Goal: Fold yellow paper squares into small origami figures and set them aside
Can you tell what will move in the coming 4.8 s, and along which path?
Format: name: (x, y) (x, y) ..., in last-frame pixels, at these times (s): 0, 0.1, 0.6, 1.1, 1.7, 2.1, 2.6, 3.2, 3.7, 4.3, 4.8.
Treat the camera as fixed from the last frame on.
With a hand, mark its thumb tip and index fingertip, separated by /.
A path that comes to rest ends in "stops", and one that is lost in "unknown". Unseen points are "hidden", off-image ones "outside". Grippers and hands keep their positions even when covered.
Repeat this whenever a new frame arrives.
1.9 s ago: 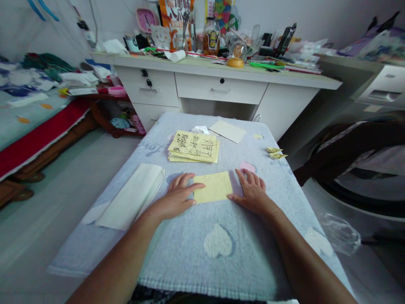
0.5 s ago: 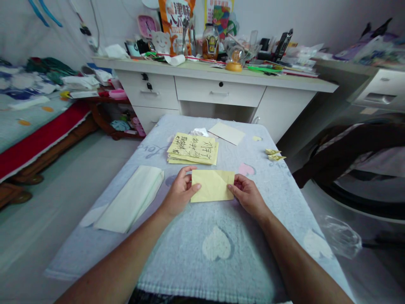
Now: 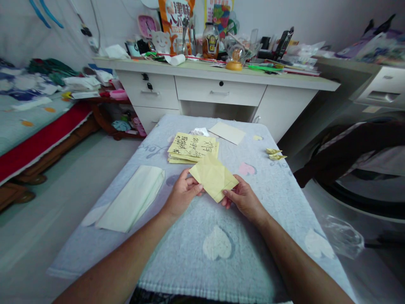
blank yellow origami paper: (213, 177) (212, 179) (211, 182) (212, 186) stops
left hand: (205, 184)/(199, 171) (205, 184)/(198, 171) (205, 187)/(197, 169) (201, 192)/(204, 181) (204, 202)/(207, 202) (204, 202)/(205, 200) (204, 200)/(204, 201) (204, 198)/(203, 199) (203, 199)/(204, 198) (204, 197)/(203, 200) (204, 198)/(205, 195)
right hand: (222, 190)/(225, 184) (221, 192)/(223, 183) (226, 205)/(216, 184) (218, 210)/(214, 209) (219, 208)/(220, 207) (222, 205)/(222, 204) (221, 198)/(223, 202) (220, 195)/(224, 199) stops

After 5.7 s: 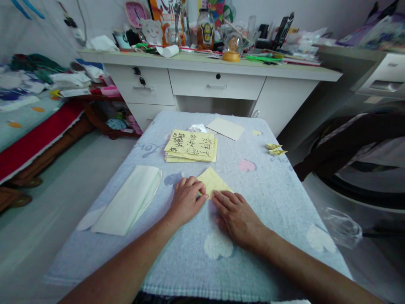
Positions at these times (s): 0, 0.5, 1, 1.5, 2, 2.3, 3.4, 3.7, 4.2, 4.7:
blank yellow origami paper: (212, 184) (212, 185) (212, 185) (214, 187) (209, 185) (212, 182) (206, 190) (207, 191) (209, 193) (207, 196)
left hand: (205, 195)/(204, 194) (204, 195)/(205, 194) (203, 196)/(204, 195) (202, 196)/(205, 193) (199, 199)/(200, 170) (202, 197)/(193, 165) (199, 183)/(196, 174) (200, 183)/(200, 178) (200, 187)/(204, 178) (201, 192)/(206, 182)
right hand: (216, 219)/(209, 200) (211, 232)/(209, 199) (219, 231)/(215, 200) (238, 222)/(234, 202) (214, 194)/(217, 164) (215, 186)/(212, 177) (218, 180)/(220, 177) (218, 181)/(220, 177) (218, 183)/(217, 182) (215, 190)/(211, 188)

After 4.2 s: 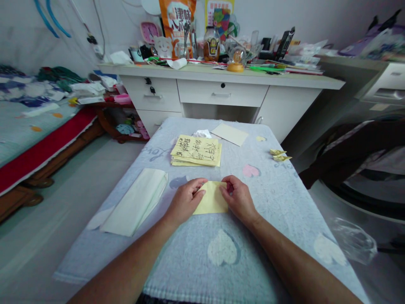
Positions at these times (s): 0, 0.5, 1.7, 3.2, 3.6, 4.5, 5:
blank yellow origami paper: (213, 198) (211, 200) (207, 202) (206, 203) (207, 203) (207, 204) (211, 202)
right hand: (222, 188)/(221, 186) (219, 195)/(215, 192) (213, 201)/(210, 205) (213, 202)/(209, 204) (213, 202)/(209, 204) (215, 204)/(207, 201) (225, 215)/(217, 209)

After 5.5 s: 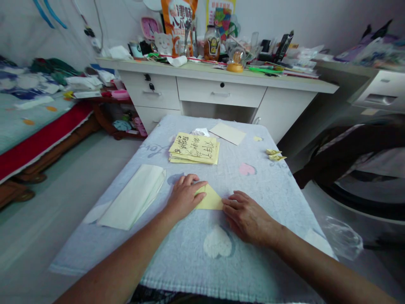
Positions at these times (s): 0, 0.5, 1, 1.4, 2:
left hand: (203, 193)/(208, 183) (201, 193)/(205, 181) (197, 195)/(201, 194) (201, 212)/(201, 196) (195, 200)/(198, 202)
right hand: (228, 218)/(226, 218) (213, 205)/(210, 195) (209, 212)/(207, 197) (211, 209)/(209, 199) (214, 203)/(208, 204)

